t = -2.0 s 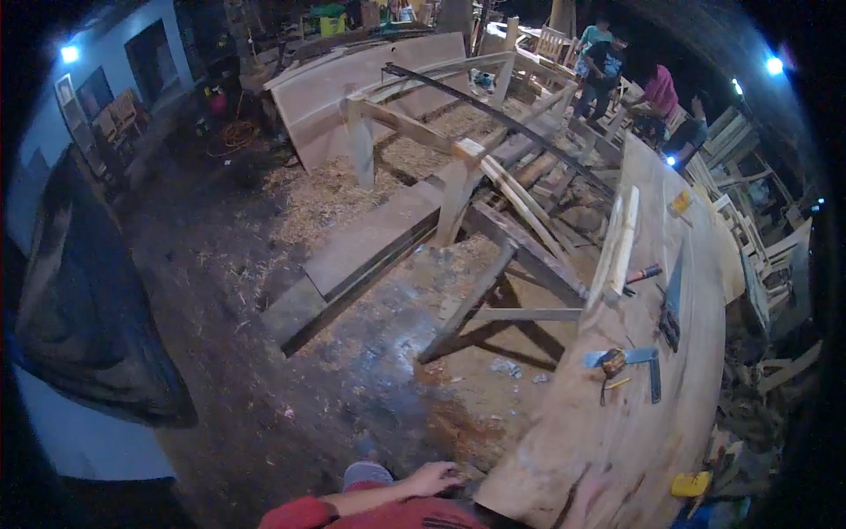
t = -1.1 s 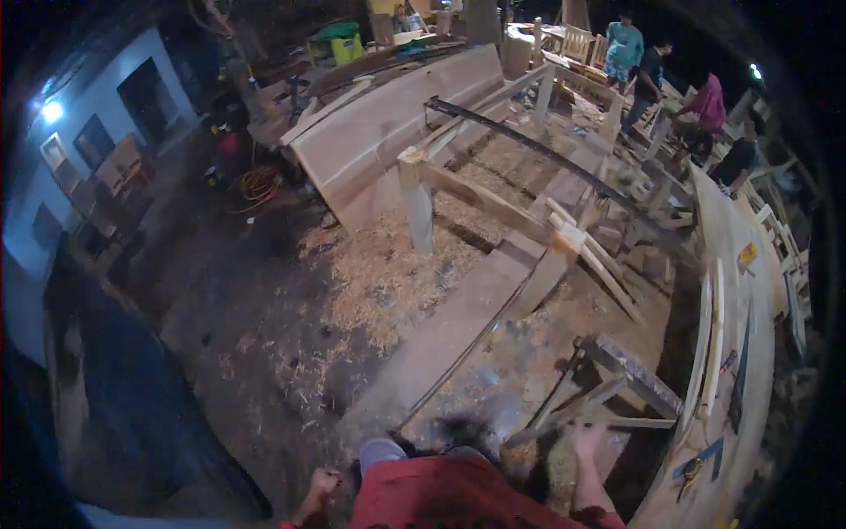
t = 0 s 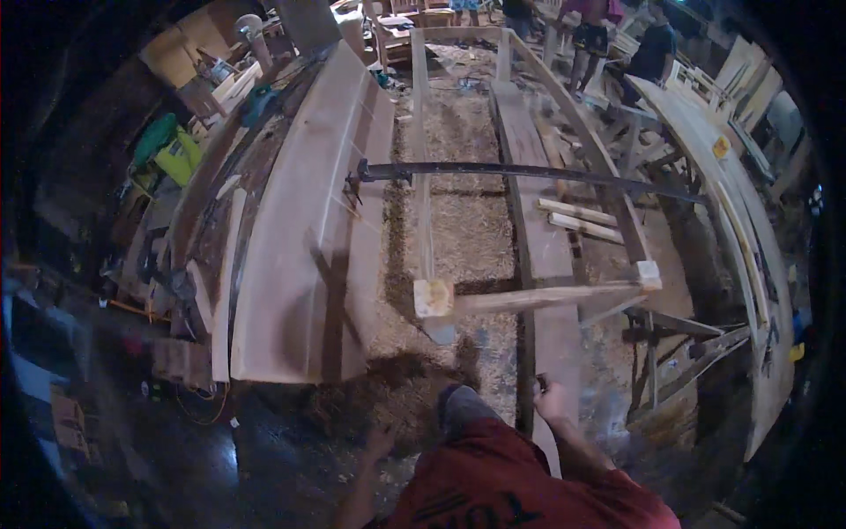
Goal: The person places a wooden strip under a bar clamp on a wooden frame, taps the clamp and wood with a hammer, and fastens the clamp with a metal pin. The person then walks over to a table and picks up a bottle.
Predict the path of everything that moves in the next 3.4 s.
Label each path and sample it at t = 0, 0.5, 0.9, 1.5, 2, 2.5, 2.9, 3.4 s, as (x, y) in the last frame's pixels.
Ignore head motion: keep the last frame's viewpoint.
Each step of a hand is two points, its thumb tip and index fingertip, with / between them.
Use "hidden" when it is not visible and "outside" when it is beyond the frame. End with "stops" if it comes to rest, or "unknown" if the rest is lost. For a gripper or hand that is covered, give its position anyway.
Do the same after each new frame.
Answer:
long black metal bar clamp: (529, 171) (529, 171) (529, 171) (528, 249) (513, 257) (506, 259) (488, 251) (494, 255)
left hand: (395, 419)/(395, 424) (405, 267)/(399, 272) (407, 179)/(414, 169) (395, 210)/(411, 205) (369, 194)/(380, 208) (421, 187)/(436, 190) stops
right hand: (538, 380)/(540, 378) (473, 293)/(499, 277) (470, 284)/(491, 292) (393, 201)/(403, 213) (377, 195)/(385, 217) (369, 197)/(373, 221) (345, 198)/(351, 223) (348, 213)/(348, 220)

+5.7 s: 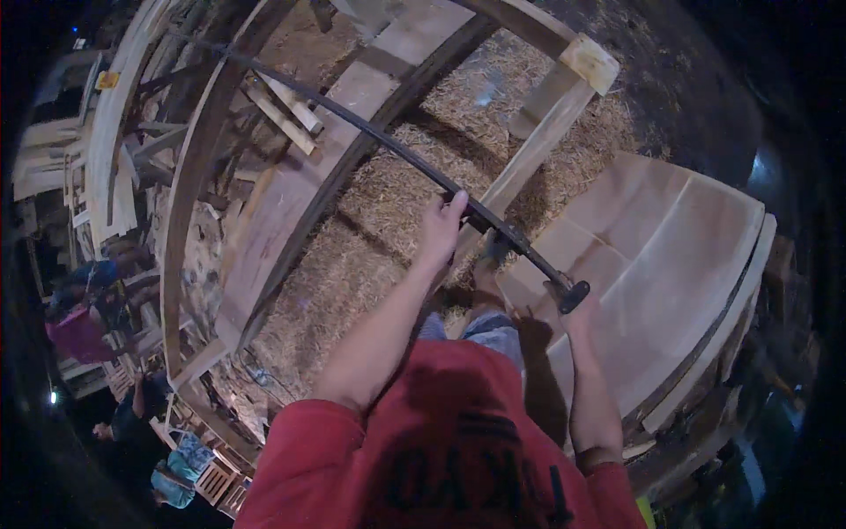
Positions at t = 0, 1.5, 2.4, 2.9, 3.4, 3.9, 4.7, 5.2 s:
long black metal bar clamp: (383, 138) (387, 153) (400, 154) (392, 154) (388, 140) (407, 154) (384, 129) (333, 105)
left hand: (463, 189)/(464, 195) (586, 282)/(577, 278) (591, 284)/(576, 282) (590, 281)/(576, 281) (593, 282)/(578, 279) (441, 233)/(435, 220) (534, 266)/(533, 221) (536, 254)/(522, 225)
right hand: (551, 285)/(567, 282) (620, 332)/(590, 304) (614, 284)/(609, 262) (580, 321)/(569, 307) (590, 280)/(571, 269) (587, 290)/(569, 280) (601, 263)/(588, 254) (622, 284)/(611, 260)

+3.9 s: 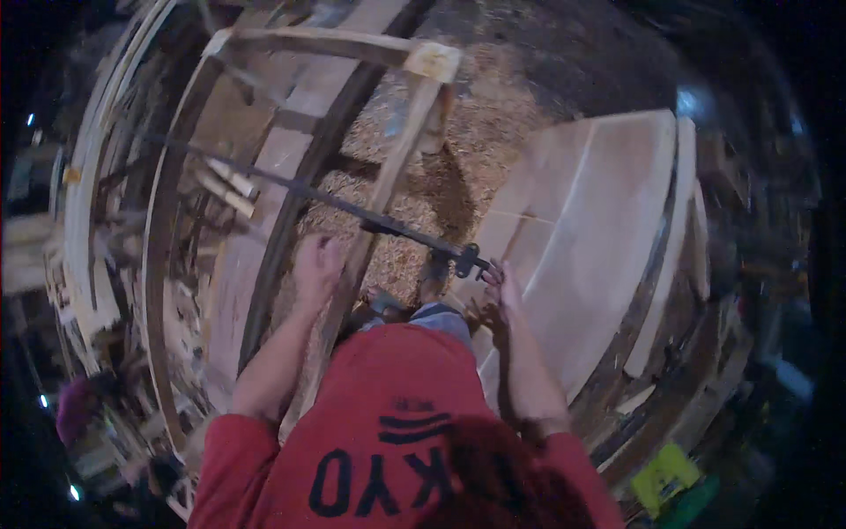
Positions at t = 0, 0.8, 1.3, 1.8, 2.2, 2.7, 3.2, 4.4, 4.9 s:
long black metal bar clamp: (311, 193) (281, 177) (245, 170) (278, 178) (295, 193) (251, 181) (259, 168) (292, 191) (297, 189)
left hand: (333, 240)/(329, 233) (423, 245)/(410, 207) (425, 235)/(409, 217) (418, 243)/(407, 214) (394, 230)/(396, 222) (398, 227)/(402, 214) (406, 223)/(412, 211) (392, 231)/(399, 216) (385, 230)/(392, 214)
right hand: (506, 257)/(492, 257) (510, 228)/(501, 226) (530, 236)/(518, 221) (523, 232)/(527, 217) (520, 233)/(509, 228) (548, 238)/(536, 216) (541, 232)/(524, 217) (510, 270)/(502, 266) (489, 267)/(479, 269)

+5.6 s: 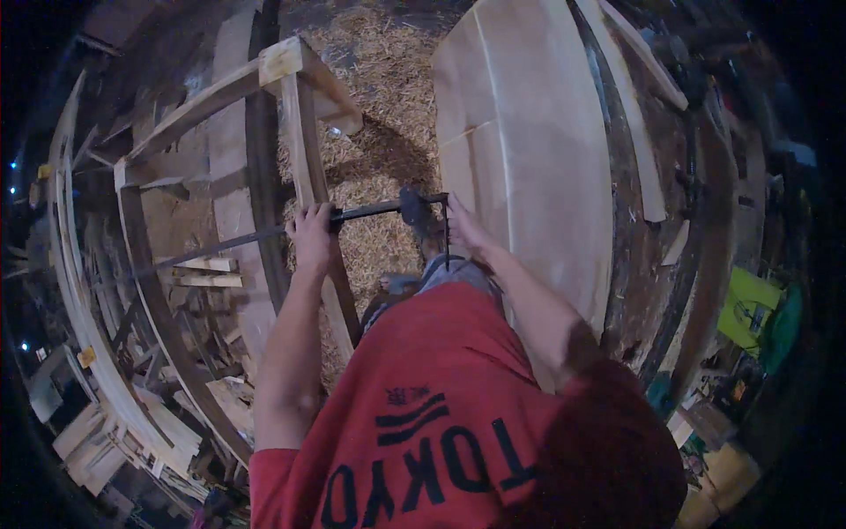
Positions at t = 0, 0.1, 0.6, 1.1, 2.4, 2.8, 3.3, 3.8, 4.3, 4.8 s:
long black metal bar clamp: (251, 238) (251, 242) (248, 243) (259, 245) (226, 250) (239, 244) (260, 235) (259, 235) (258, 238) (254, 240)
left hand: (333, 220)/(330, 203) (329, 224)/(328, 207) (325, 225)/(327, 206) (328, 238)/(309, 207) (400, 218)/(364, 197) (412, 207)/(392, 190) (409, 214)/(399, 196) stops
right hand: (450, 194)/(440, 207) (464, 194)/(444, 202) (442, 178)/(435, 186) (548, 168)/(553, 156) (456, 174)/(452, 167) (443, 157)/(440, 139) (457, 223)/(451, 227) (443, 167)/(435, 156) (445, 192)/(432, 191) (441, 194)/(441, 195)

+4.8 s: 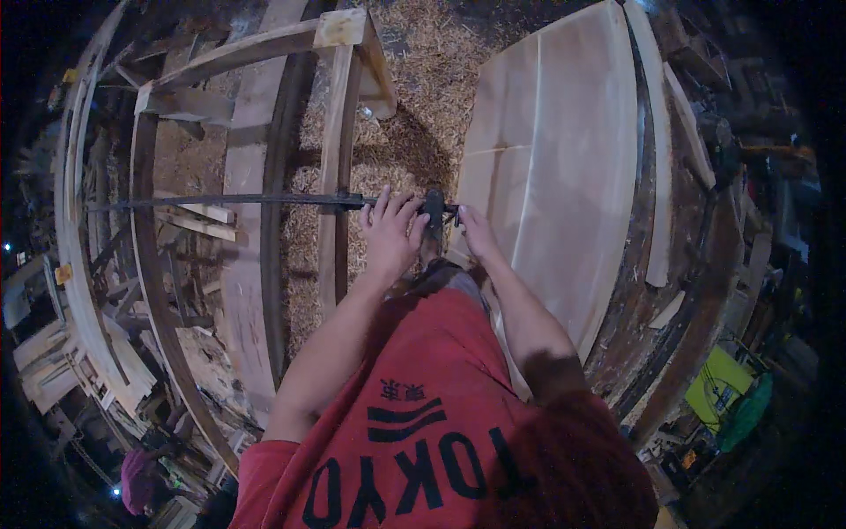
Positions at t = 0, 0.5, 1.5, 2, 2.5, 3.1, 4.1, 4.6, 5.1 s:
long black metal bar clamp: (264, 198) (268, 196) (266, 205) (273, 199) (252, 183) (234, 179) stops
pale wooden strip with bark edge: (660, 143) (660, 143) (660, 143) (660, 143) (670, 139) (666, 105) (183, 251) (185, 230) (183, 234)
left hand: (424, 216)/(418, 198) (455, 183)/(445, 187) (441, 185)/(436, 195) (452, 191)/(448, 198) (473, 190)/(461, 189) (341, 226)/(330, 212) (211, 221)/(223, 226) (208, 207)/(216, 209) (210, 218)/(227, 220)
right hand: (462, 205)/(460, 205) (455, 219)/(453, 213) (448, 178)/(451, 170) (469, 175)/(470, 155) (616, 230)/(627, 219) (665, 234)/(688, 233) (301, 274)/(295, 236) (294, 245)/(287, 213) (292, 250)/(286, 222)

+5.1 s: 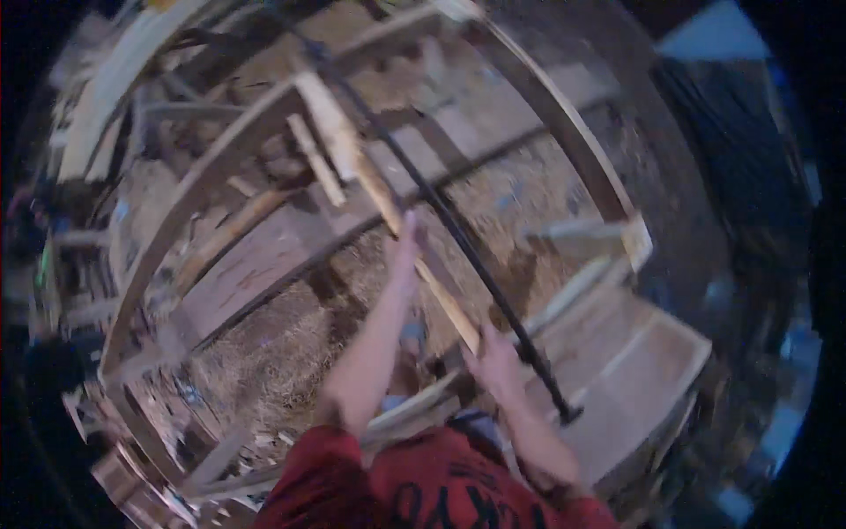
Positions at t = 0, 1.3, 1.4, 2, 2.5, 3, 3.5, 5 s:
long black metal bar clamp: (430, 196) (430, 196) (430, 196) (440, 250) (430, 244) (465, 263) (442, 253) (429, 248)
pale wooden strip with bark edge: (390, 212) (462, 261) (462, 262) (459, 264) (467, 269) (469, 268) (472, 274) (467, 267)
left hand: (412, 219)/(404, 226) (456, 251)/(459, 254) (454, 251)/(457, 253) (449, 250)/(456, 250) (454, 247)/(460, 252) (456, 249)/(458, 251) (455, 249)/(458, 250) (449, 245)/(459, 249)
right hand: (464, 343)/(479, 317) (503, 392)/(515, 376) (508, 398)/(519, 385) (546, 410)/(561, 399) (522, 408)/(528, 401) (572, 444)/(567, 437) (607, 371)/(601, 367) (541, 387)/(530, 386)

